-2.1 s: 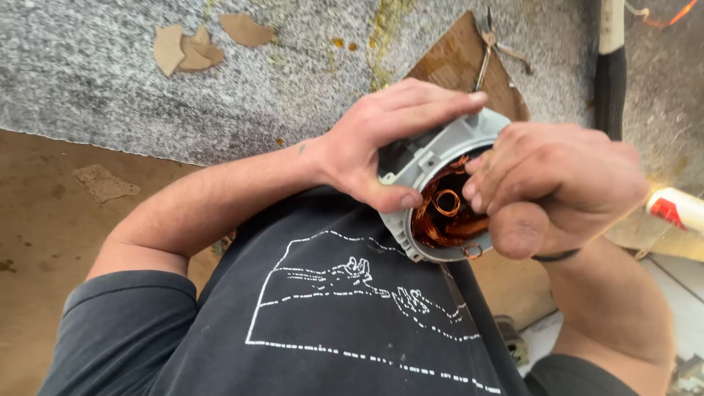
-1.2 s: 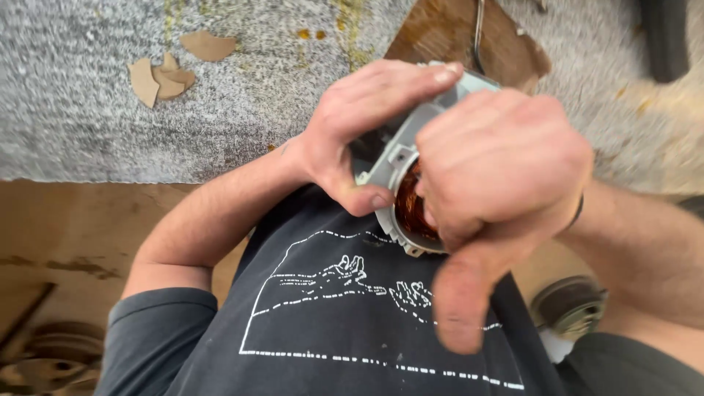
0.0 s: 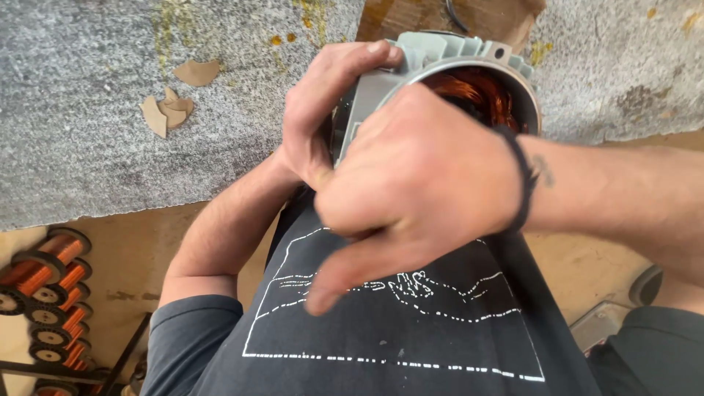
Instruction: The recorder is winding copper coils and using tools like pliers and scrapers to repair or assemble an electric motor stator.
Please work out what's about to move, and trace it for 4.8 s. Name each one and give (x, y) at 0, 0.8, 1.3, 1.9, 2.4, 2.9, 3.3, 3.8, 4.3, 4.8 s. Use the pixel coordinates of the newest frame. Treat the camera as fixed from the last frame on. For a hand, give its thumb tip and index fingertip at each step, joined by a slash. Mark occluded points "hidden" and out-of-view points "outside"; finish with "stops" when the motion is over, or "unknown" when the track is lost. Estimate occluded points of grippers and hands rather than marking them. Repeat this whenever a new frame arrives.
grey motor stator with copper coils: (445, 110) (461, 110) (472, 103) (465, 104) (463, 101) (464, 141) (478, 131) (461, 126) (464, 114) (457, 106)
flat dark scraper: hidden hidden hidden hidden hidden (444, 202) (396, 217) (399, 209) (406, 172) (400, 164)
left hand: (380, 176)/(378, 46) (389, 169)/(375, 62) (379, 163)/(371, 79) (382, 159)/(376, 61) (383, 137)/(378, 82) (371, 264)/(395, 143) (405, 187)/(421, 187) (398, 202)/(407, 184) (386, 186)/(369, 154) (381, 208)/(388, 187)
right hand: (335, 312)/(397, 213) (379, 343)/(416, 230) (414, 330)/(449, 202) (376, 329)/(410, 229) (389, 346)/(425, 243) (439, 228)/(440, 162) (385, 212)/(419, 204) (394, 202)/(425, 204) (414, 190)/(424, 172) (411, 190)/(415, 176)

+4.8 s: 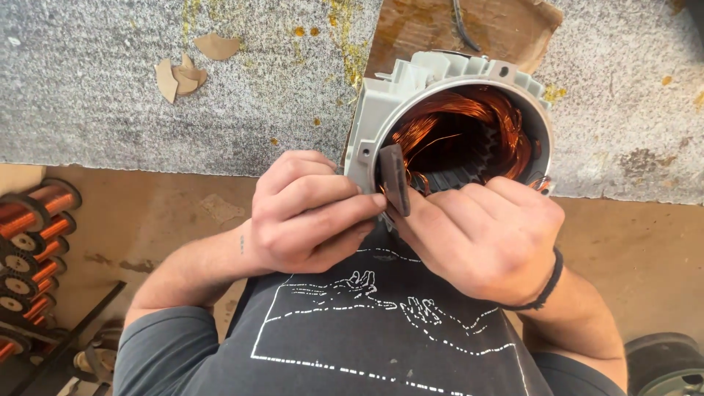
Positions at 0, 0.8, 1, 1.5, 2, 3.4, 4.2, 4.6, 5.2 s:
grey motor stator with copper coils: (453, 137) (432, 158) (422, 169) (403, 190) (404, 186) (428, 178) (435, 172) (450, 165) (450, 163)
flat dark scraper: (395, 179) (383, 198) (383, 198) (383, 198) (383, 198) (357, 213) (365, 223) (372, 228) (375, 225)
left hand: (368, 217)/(379, 199) (349, 220)/(363, 213) (313, 197)/(316, 190) (354, 153)/(383, 132) (373, 149)/(402, 131) (330, 253)/(353, 186) (391, 252)/(379, 196) (373, 227)/(385, 223) (398, 237)/(383, 225)
right hand: (399, 205)/(405, 193) (432, 179)/(450, 160) (490, 169)/(508, 147) (426, 140)/(431, 124) (421, 142)/(435, 127) (462, 149)/(468, 134) (472, 196)/(492, 176) (524, 245)/(547, 99) (518, 204)/(516, 112)

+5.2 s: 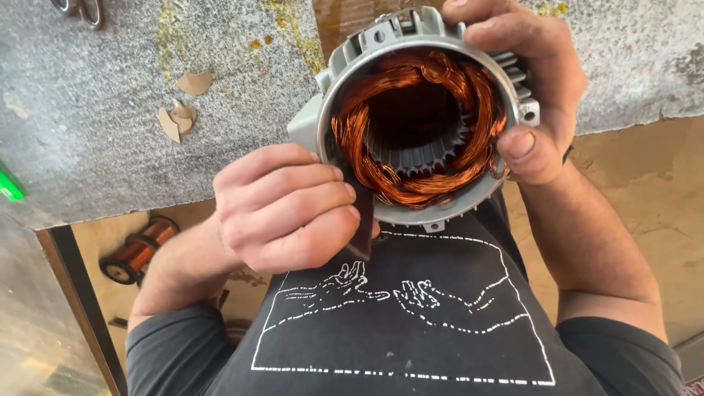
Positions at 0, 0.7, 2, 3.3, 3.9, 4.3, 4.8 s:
grey motor stator with copper coils: (412, 121) (414, 120) (412, 132) (317, 112) (342, 114) (356, 111) (359, 111)
flat dark scraper: (359, 215) (358, 231) (235, 307) (427, 253) (477, 256) (411, 238) (362, 212)
left hand: (382, 221)/(351, 213) (353, 202)/(352, 210) (176, 358)/(153, 336) (307, 217)/(317, 207) (309, 211)/(310, 194) (299, 196)/(299, 190) (323, 215)/(316, 177)
right hand: (511, 143)/(484, 31) (513, 125)/(480, 27) (515, 144)/(489, 44) (449, 249)/(437, 215) (533, 277)/(487, 220) (449, 250)/(425, 216) (412, 246)/(415, 224)

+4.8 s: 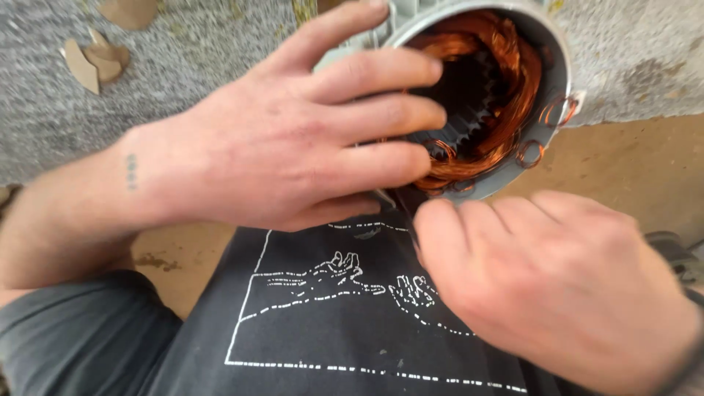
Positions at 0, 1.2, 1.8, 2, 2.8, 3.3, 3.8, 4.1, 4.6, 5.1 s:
grey motor stator with copper coils: (468, 97) (471, 88) (478, 103) (480, 98) (469, 104) (467, 103) (473, 112) (466, 111) (470, 109) (491, 139)
flat dark scraper: (411, 205) (441, 212) (470, 211) (478, 215) (475, 212) (506, 196) (514, 207) (517, 192) (563, 203) (553, 247)
left hand: (375, 204)/(392, 161) (368, 170)/(388, 152) (365, 173)/(374, 152) (373, 162)/(389, 157) (382, 161)/(416, 150) (379, 158)/(410, 158) (388, 175)/(422, 169) (386, 172)/(417, 165) (375, 234)/(413, 189) (600, 24)/(578, 18)
right hand: (450, 245)/(461, 224) (454, 227)/(463, 211) (491, 217)/(489, 205) (483, 219)/(500, 205) (467, 202)/(499, 197) (548, 209)/(535, 190) (550, 201)/(550, 199) (571, 200)/(561, 189) (517, 226)/(541, 211) outside/(579, 248)

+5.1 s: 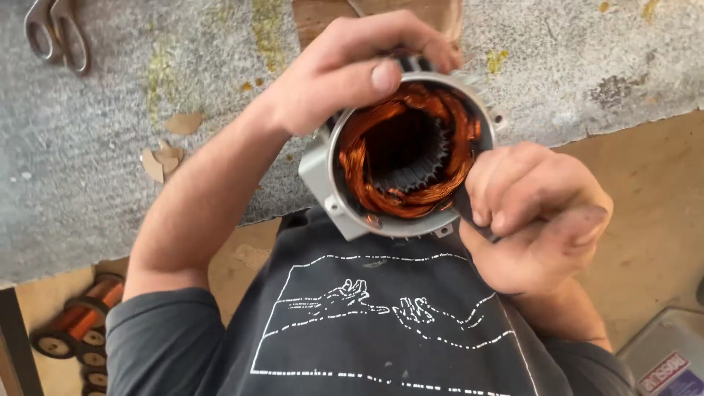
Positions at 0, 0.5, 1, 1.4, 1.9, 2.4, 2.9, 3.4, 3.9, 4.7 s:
grey motor stator with copper coils: (398, 148) (398, 158) (401, 160) (401, 158) (406, 159) (408, 159) (404, 156) (402, 163) (434, 158) (431, 148)
flat dark scraper: (468, 207) hidden hidden hidden hidden hidden hidden (637, 173) (562, 137) (557, 157)
left hand: (394, 80)/(436, 70) (360, 161)/(364, 90) (367, 162)/(389, 82) (367, 160)/(392, 79) (367, 163)/(396, 79) (374, 161)/(399, 76) (368, 159)/(393, 75) (358, 168)/(379, 87) (444, 139)/(467, 122) (420, 119)/(441, 98)
right hand: (574, 224)/(512, 210) (603, 206)/(507, 188) (519, 190)/(519, 206) (487, 200)/(523, 189) (489, 216)/(534, 189) (478, 221)/(537, 174) (477, 220)/(522, 189) outside/(680, 209) (643, 164)/(603, 177) outside/(667, 229)

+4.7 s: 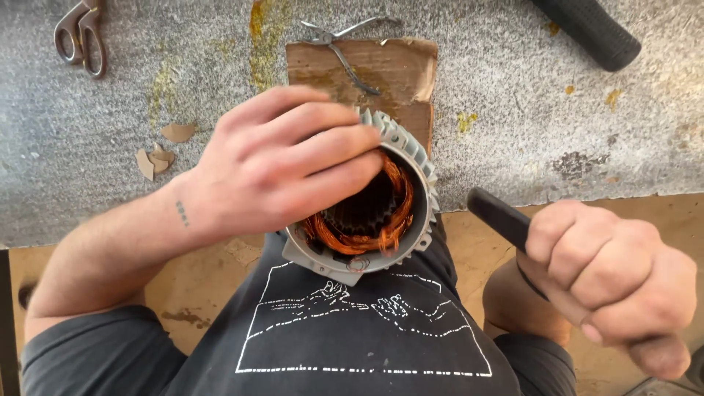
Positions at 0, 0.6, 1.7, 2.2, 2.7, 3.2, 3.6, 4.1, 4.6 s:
grey motor stator with copper coils: (357, 198) (359, 170) (382, 184) (381, 174) (355, 175) (317, 169) (321, 174) (330, 165) (309, 201)
flat dark scraper: (506, 222) (499, 185) (505, 173) (507, 172) (491, 256) (488, 231) (508, 142) (491, 125) (452, 67)
left hand: (353, 169)/(370, 155) (350, 179)/(374, 164) (361, 168)/(382, 149) (348, 177)/(367, 159) (335, 189)/(353, 161) (310, 181)/(314, 142) (303, 184)/(311, 156) (322, 199)/(324, 166) (294, 176)/(308, 160)
right hand: (675, 351)/(598, 318) (645, 233)/(583, 242) (576, 213)/(538, 223) (641, 212)/(577, 200) (536, 280)/(544, 326) (563, 301)/(611, 309) (683, 197)/(606, 200) (611, 115)/(571, 126) (349, 61)/(340, 9)

